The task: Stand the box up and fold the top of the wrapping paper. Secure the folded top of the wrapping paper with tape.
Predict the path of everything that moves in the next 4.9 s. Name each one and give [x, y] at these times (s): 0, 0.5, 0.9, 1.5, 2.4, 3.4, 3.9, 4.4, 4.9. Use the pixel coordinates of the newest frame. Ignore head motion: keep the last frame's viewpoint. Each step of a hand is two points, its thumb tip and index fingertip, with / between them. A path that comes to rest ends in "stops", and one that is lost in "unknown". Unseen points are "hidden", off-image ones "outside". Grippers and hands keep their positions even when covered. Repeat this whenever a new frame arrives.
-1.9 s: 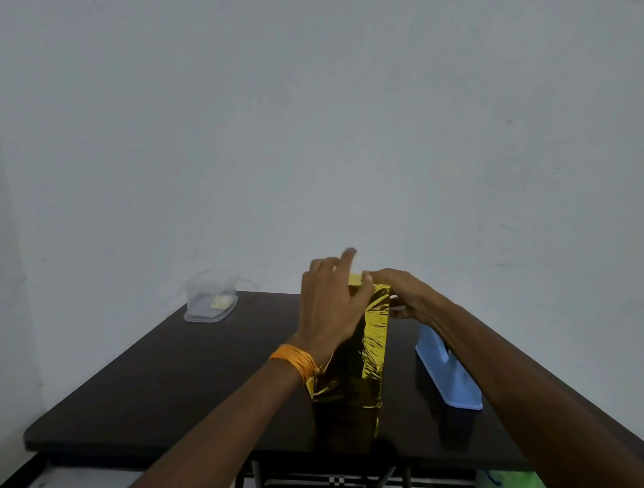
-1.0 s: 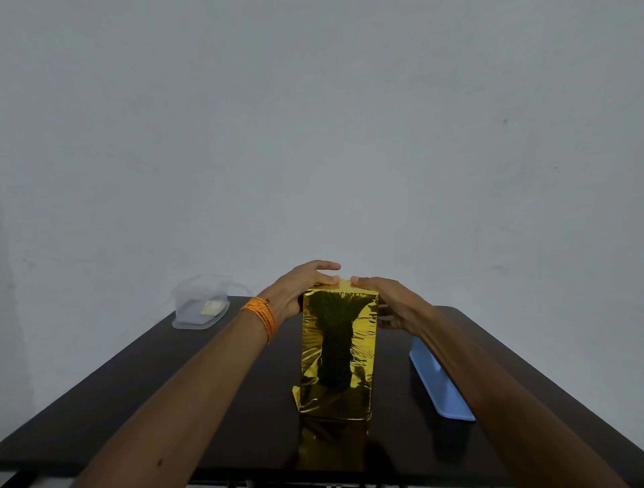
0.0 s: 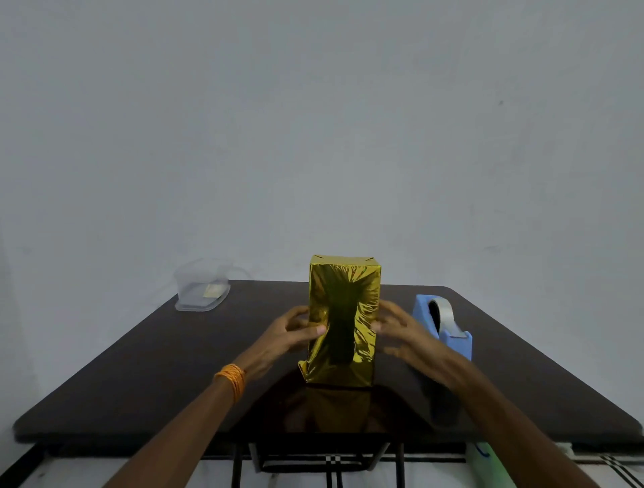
gold foil-wrapped box: [343, 322] [340, 326] [337, 346] [342, 310] [343, 311] [342, 315] [343, 315] stops
left hand: [323, 330]/[318, 312] [312, 288]/[327, 314] [301, 320]/[300, 350] [315, 333]/[318, 310] [293, 249]/[319, 225] [385, 223]/[371, 231] [380, 238]/[353, 245] [430, 233]/[424, 238] [456, 360]/[434, 350]
right hand: [369, 326]/[367, 305] [366, 300]/[360, 330] [378, 320]/[375, 350] [363, 336]/[368, 299] [366, 287]/[363, 292] [362, 286]/[362, 295] [361, 290]/[363, 299] [404, 268]/[394, 281] [464, 322]/[469, 338]

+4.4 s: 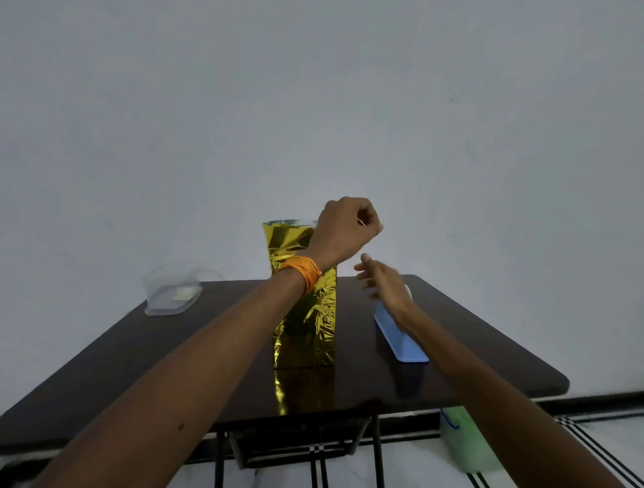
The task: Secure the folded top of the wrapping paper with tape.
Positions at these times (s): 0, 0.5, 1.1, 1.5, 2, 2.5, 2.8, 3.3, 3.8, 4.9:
piece of clear tape: hidden hidden hidden hidden [417, 344] [387, 252] [349, 213] [326, 211] [309, 210] [321, 214]
left hand: [379, 223]/[375, 228] [412, 337]/[394, 331] [414, 334]/[397, 323] [414, 333]/[398, 326] [406, 342]/[396, 321] [372, 224]/[377, 215] [338, 209]/[314, 230] [319, 204]/[307, 225] [289, 233]/[297, 231] [301, 253]/[304, 248]
right hand: [361, 257]/[354, 270] [418, 303]/[424, 317] [404, 299]/[409, 306] [413, 322]/[415, 332] [418, 345]/[423, 354] [386, 269]/[386, 256] [344, 241]/[346, 219] [331, 238]/[326, 218] [317, 249]/[310, 218] [314, 254]/[321, 222]

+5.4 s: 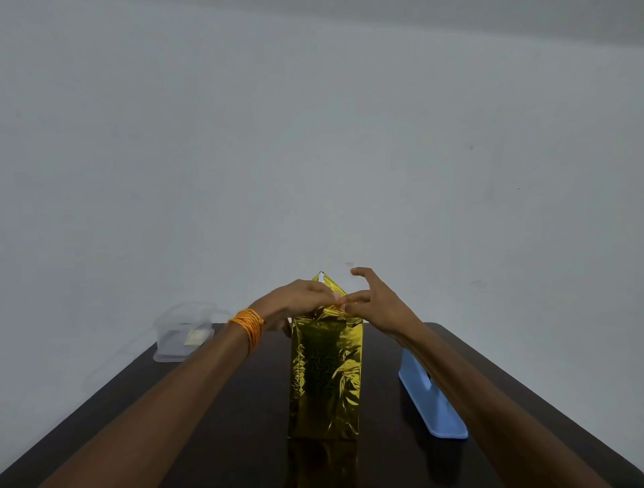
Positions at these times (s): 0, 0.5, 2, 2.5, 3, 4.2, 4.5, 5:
piece of clear tape: [349, 265] [348, 265] [343, 263] [346, 280] [329, 291] hidden hidden hidden
left hand: [342, 295]/[339, 298] [329, 309]/[326, 300] [329, 307]/[333, 299] [329, 308]/[330, 299] [331, 308]/[328, 299] [331, 309]/[329, 302] [332, 309]/[329, 302] [334, 294]/[310, 262]
right hand: [340, 309]/[349, 274] [340, 308]/[347, 275] [347, 305]/[343, 270] [348, 276]/[348, 279] [330, 289]/[328, 255] [333, 300]/[351, 272] [332, 298]/[339, 292] [336, 300]/[344, 297]

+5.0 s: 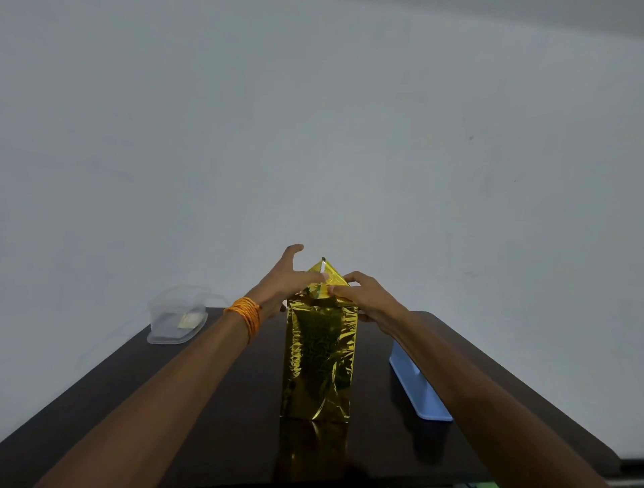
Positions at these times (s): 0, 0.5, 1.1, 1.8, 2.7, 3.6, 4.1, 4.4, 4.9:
piece of clear tape: hidden hidden hidden hidden hidden [447, 367] [360, 252] [343, 256] [345, 259]
left hand: [329, 279]/[305, 247] [327, 294]/[308, 263] [312, 275]/[300, 256] [410, 292]/[413, 294] [439, 391]/[416, 370] [412, 383]/[414, 360] [321, 238]/[337, 234] [279, 280]/[314, 278] [287, 242]/[293, 254]
right hand: [330, 285]/[338, 283] [331, 285]/[340, 286] [328, 285]/[338, 284] [441, 320]/[443, 329] [430, 349]/[439, 361] [454, 369]/[451, 374] [359, 280]/[359, 258] [352, 281]/[344, 263] [354, 279]/[346, 263]

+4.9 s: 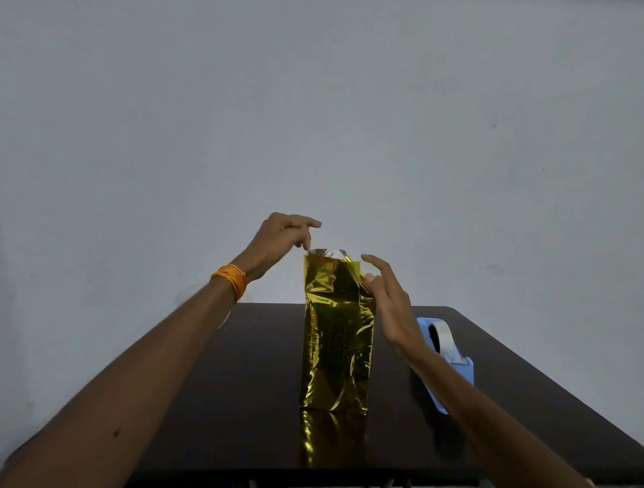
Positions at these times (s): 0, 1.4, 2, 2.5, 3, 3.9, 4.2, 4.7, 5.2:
piece of clear tape: [361, 254] [338, 224] [363, 248] [362, 249] [355, 258] hidden hidden hidden hidden
left hand: [304, 238]/[310, 249] [310, 278]/[318, 282] [334, 280]/[336, 285] [342, 289]/[341, 282] [342, 291]/[342, 283] [340, 290]/[339, 281] [340, 290]/[341, 283] [341, 290]/[341, 278] [339, 289]/[335, 273]
right hand: [370, 273]/[362, 257] [318, 266]/[336, 227] [355, 289]/[362, 253] [356, 289]/[360, 253] [356, 257]/[356, 257] [339, 279]/[330, 243] [343, 282]/[329, 249] [342, 277]/[358, 255] [343, 277]/[357, 256]

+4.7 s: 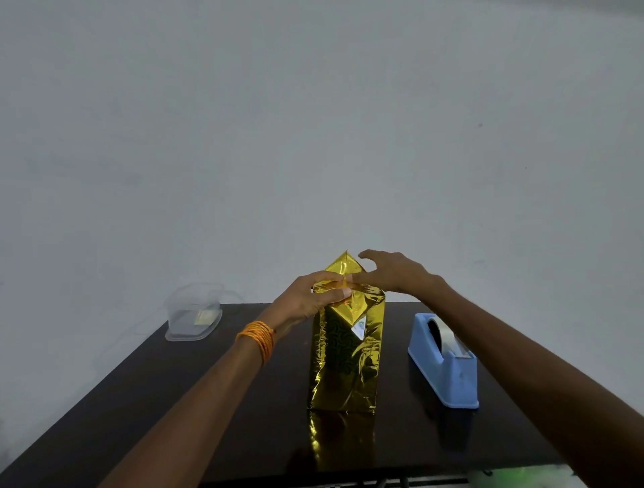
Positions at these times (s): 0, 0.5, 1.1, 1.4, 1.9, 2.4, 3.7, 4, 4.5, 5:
piece of clear tape: hidden hidden hidden hidden hidden hidden hidden hidden [471, 362] [400, 256]
left hand: [348, 288]/[346, 276] [346, 287]/[339, 271] [342, 254]/[325, 245] [348, 288]/[334, 259] [339, 285]/[334, 259] [352, 229]/[360, 223] [462, 380]/[436, 360] [462, 379]/[436, 357] [440, 371]/[435, 349] [402, 218]/[415, 214]
right hand: [346, 275]/[359, 253] [347, 275]/[359, 254] [353, 281]/[358, 265] [355, 281]/[361, 270] [357, 283]/[361, 274] [390, 252]/[384, 262] [452, 338]/[457, 347] [462, 362]/[468, 370] [476, 363]/[478, 373] [389, 313]/[400, 264]

